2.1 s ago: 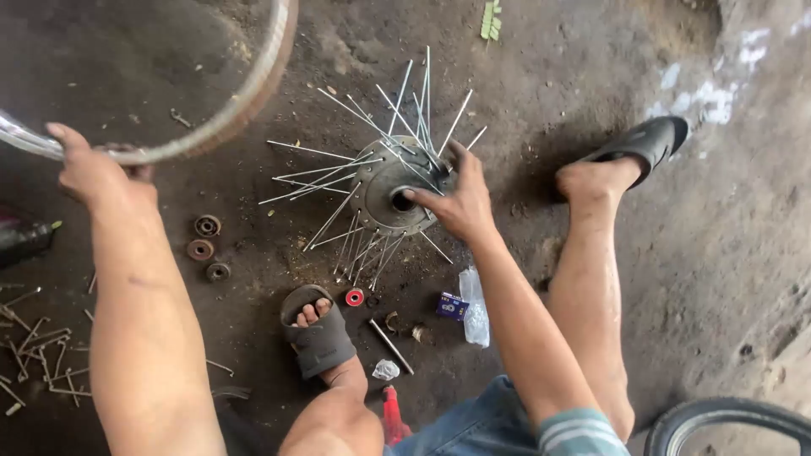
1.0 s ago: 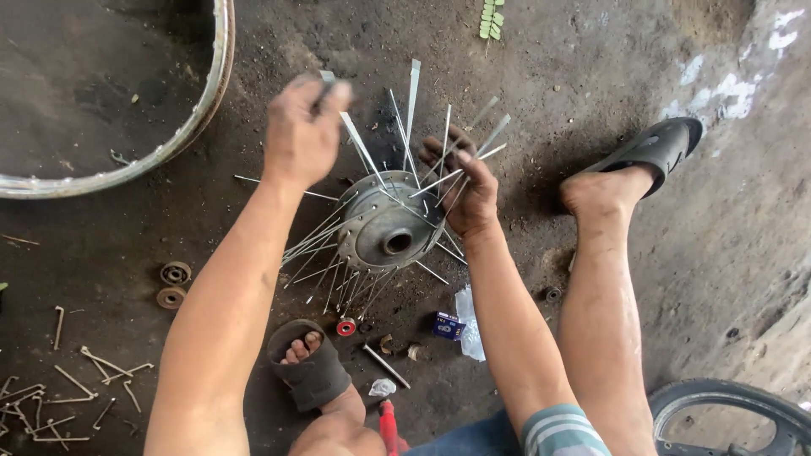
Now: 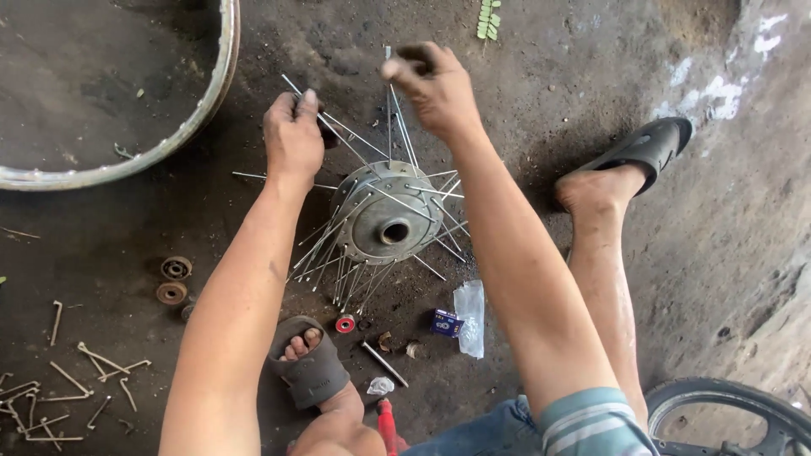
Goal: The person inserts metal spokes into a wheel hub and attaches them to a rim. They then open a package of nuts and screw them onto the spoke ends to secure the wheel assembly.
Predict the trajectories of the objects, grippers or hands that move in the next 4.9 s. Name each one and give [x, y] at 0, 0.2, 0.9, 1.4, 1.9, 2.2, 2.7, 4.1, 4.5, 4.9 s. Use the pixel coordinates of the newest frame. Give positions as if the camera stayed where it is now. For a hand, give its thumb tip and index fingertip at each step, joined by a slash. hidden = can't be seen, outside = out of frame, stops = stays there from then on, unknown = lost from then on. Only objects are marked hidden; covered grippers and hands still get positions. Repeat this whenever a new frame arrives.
metal wheel hub with spokes: [387, 215] [389, 217] [395, 224] [395, 226] [394, 222] [371, 196] [379, 208] [397, 180] stops
left hand: [307, 95]/[320, 112] [304, 104]/[322, 117] [340, 131]/[359, 163] [332, 139]/[354, 170] [328, 145]/[345, 173] [315, 107]/[294, 123] [278, 202]/[273, 201] [314, 257]/[320, 260] [281, 230]/[276, 219] [329, 269]/[325, 262]
right hand: [377, 72]/[398, 53] [402, 147]/[419, 153] [406, 132]/[407, 144] [404, 148]/[411, 150] [411, 110]/[423, 105] [429, 87]/[454, 55] [392, 229]/[432, 200] [347, 228]/[345, 226] [362, 234]/[357, 237] [382, 246]/[385, 248]

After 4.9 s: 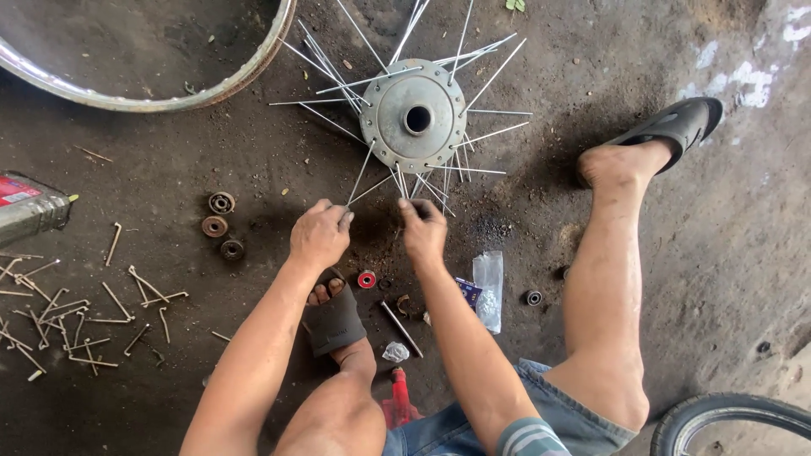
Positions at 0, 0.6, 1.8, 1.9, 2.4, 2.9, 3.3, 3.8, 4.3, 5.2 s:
chrome wheel rim: [137, 25] [137, 25] [137, 25] [137, 25] [137, 25] [137, 25] [137, 25] [137, 25] [137, 25] outside
left hand: [349, 220]/[346, 215] [386, 213]/[378, 208] [414, 208]/[401, 210] [416, 209]/[413, 214] [385, 226]/[379, 227] [395, 220]/[394, 228] [409, 224]/[405, 222] [414, 233]/[408, 223] [431, 238]/[422, 242] [174, 91]/[150, 84]
right hand: [400, 201]/[403, 204] [417, 221]/[419, 223] [412, 226]/[414, 228] [413, 221]/[414, 218] [434, 209]/[436, 206] [457, 199]/[461, 189] [434, 199]/[451, 186] [410, 216]/[415, 216] [429, 217]/[437, 216] [390, 244]/[395, 236]

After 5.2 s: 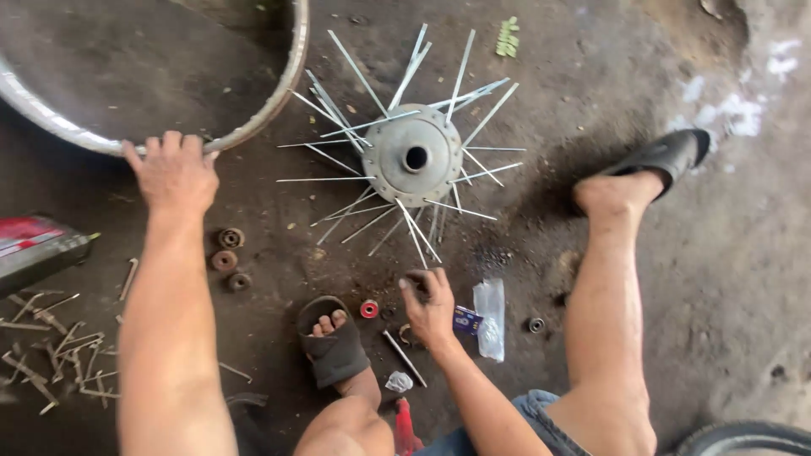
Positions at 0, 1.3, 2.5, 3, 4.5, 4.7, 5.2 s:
chrome wheel rim: [146, 35] [425, 164] [445, 176] stops
long clear plastic outer bag: [489, 319] [499, 313] [352, 314] [42, 201] hidden hidden hidden
small plastic packet for spoke nuts: hidden hidden [371, 311] [372, 311] hidden hidden [484, 284]
left hand: [212, 152]/[192, 148] [420, 283]/[441, 271] [339, 352]/[348, 324] [297, 310]/[278, 287] [422, 96]/[417, 97] [421, 114]/[409, 99] [402, 283]/[400, 281]
right hand: [403, 285]/[408, 277] [492, 316]/[511, 310] [398, 262]/[377, 261] [360, 297]/[370, 262] [475, 253]/[493, 235] [487, 250]/[489, 248] [505, 261]/[497, 242]

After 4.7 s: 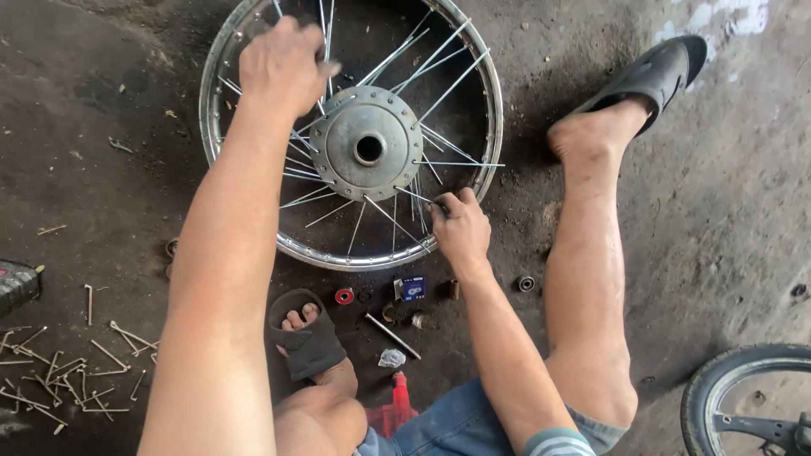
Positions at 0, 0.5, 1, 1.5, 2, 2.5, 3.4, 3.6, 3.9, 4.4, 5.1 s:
small plastic packet for spoke nuts: hidden [428, 250] [314, 306] [269, 362] [281, 362] [292, 363] [237, 297] [234, 300] [245, 303] [251, 315] [139, 273]
left hand: [329, 64]/[311, 48] [332, 264]/[333, 260] [305, 306]/[293, 307] [295, 367]/[278, 354] unknown
right hand: [434, 208]/[438, 205] [446, 221]/[439, 201] [363, 278]/[324, 255] [295, 357]/[302, 326] [669, 92]/[629, 70] [425, 214]/[408, 185] [266, 299]/[269, 295] [265, 298]/[268, 299] [268, 302]/[272, 299] [266, 311]/[270, 308] [262, 309]/[266, 310]

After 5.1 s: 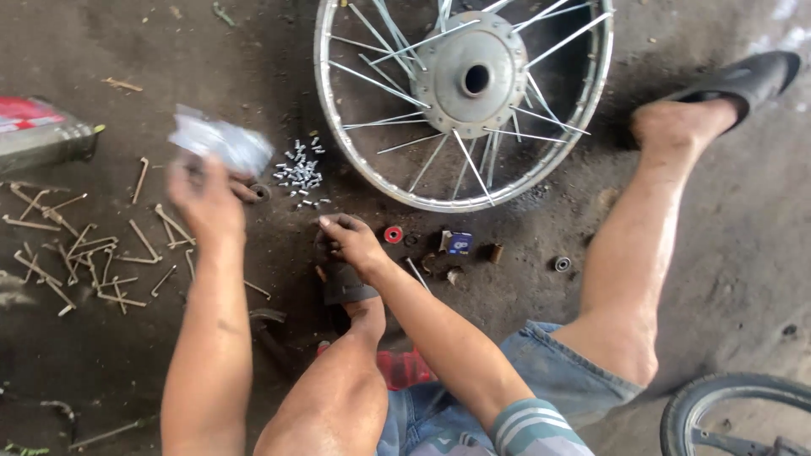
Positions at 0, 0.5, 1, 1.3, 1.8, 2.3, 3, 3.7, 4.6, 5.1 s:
chrome wheel rim: [464, 66] [464, 66] [464, 66] [464, 66] [468, 58] [468, 57] [468, 64] [460, 73] [450, 83] [444, 83]
small plastic packet for spoke nuts: [222, 142] [173, 26] [173, 26] [173, 26] [173, 26] [173, 26] [173, 26] hidden hidden hidden
left hand: [210, 155]/[207, 151] [403, 195]/[397, 199] [319, 222]/[320, 219] [362, 250]/[360, 236] [409, 183]/[406, 207] [414, 187]/[415, 214] [417, 202]/[414, 220] [419, 199]/[413, 226] [417, 197]/[406, 224] [414, 197]/[401, 220]
right hand: [319, 219]/[318, 222] [516, 261]/[511, 255] [777, 86]/[728, 60] [792, 104]/[745, 73] [471, 172]/[499, 148] [475, 155]/[475, 155] [462, 150]/[469, 162] [448, 125]/[446, 143] [455, 154]/[454, 158] [475, 164]/[474, 165]

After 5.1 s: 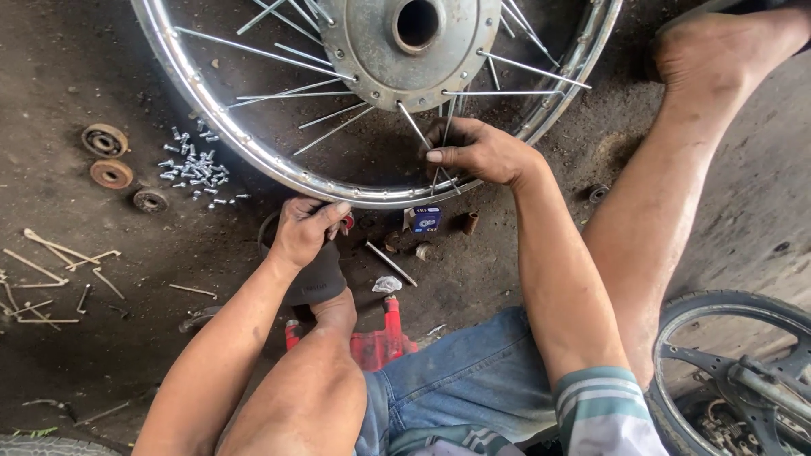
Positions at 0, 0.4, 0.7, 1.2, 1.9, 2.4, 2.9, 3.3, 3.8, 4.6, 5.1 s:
chrome wheel rim: [378, 32] [369, 30] [362, 33] [368, 14] [354, 32] [355, 47] stops
left hand: [350, 202]/[335, 237] [346, 203]/[332, 237] [346, 203]/[331, 238] [385, 230]/[370, 254] [414, 175]/[410, 172] [401, 178]/[408, 173] [408, 177]/[412, 173] [411, 176]/[411, 171] [364, 241]/[369, 236] [376, 250]/[379, 239] [375, 250]/[379, 241]
right hand: [430, 158]/[432, 152] [432, 175]/[439, 160] [439, 155]/[440, 143] [432, 159]/[433, 147] [429, 145]/[432, 139] [450, 157]/[447, 151] [440, 160]/[440, 156] [416, 159]/[423, 156] [417, 164]/[423, 159] [412, 170]/[414, 168] [427, 165]/[434, 166]

